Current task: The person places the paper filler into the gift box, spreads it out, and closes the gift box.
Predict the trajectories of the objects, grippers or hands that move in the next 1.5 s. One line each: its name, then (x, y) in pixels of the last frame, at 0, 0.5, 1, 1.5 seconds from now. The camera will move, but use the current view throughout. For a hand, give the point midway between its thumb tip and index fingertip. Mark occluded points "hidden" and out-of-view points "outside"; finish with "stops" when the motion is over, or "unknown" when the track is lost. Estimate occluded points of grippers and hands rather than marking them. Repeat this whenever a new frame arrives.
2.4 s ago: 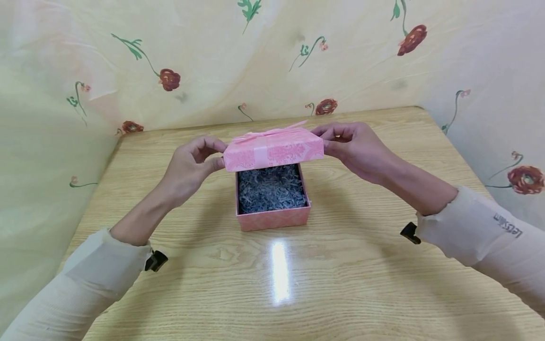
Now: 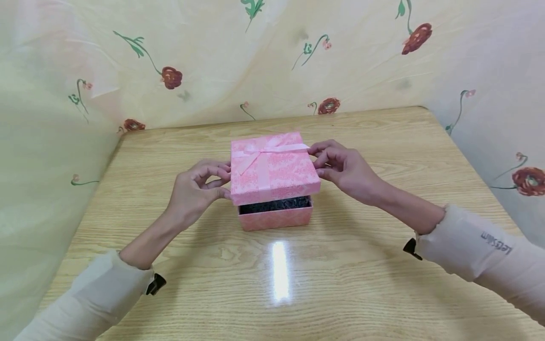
pink gift box lid with ribbon bow: (273, 168) (274, 174) (274, 180) (274, 184)
left hand: (239, 187) (241, 194) (242, 202) (244, 207)
right hand: (326, 172) (324, 182) (323, 188) (322, 194)

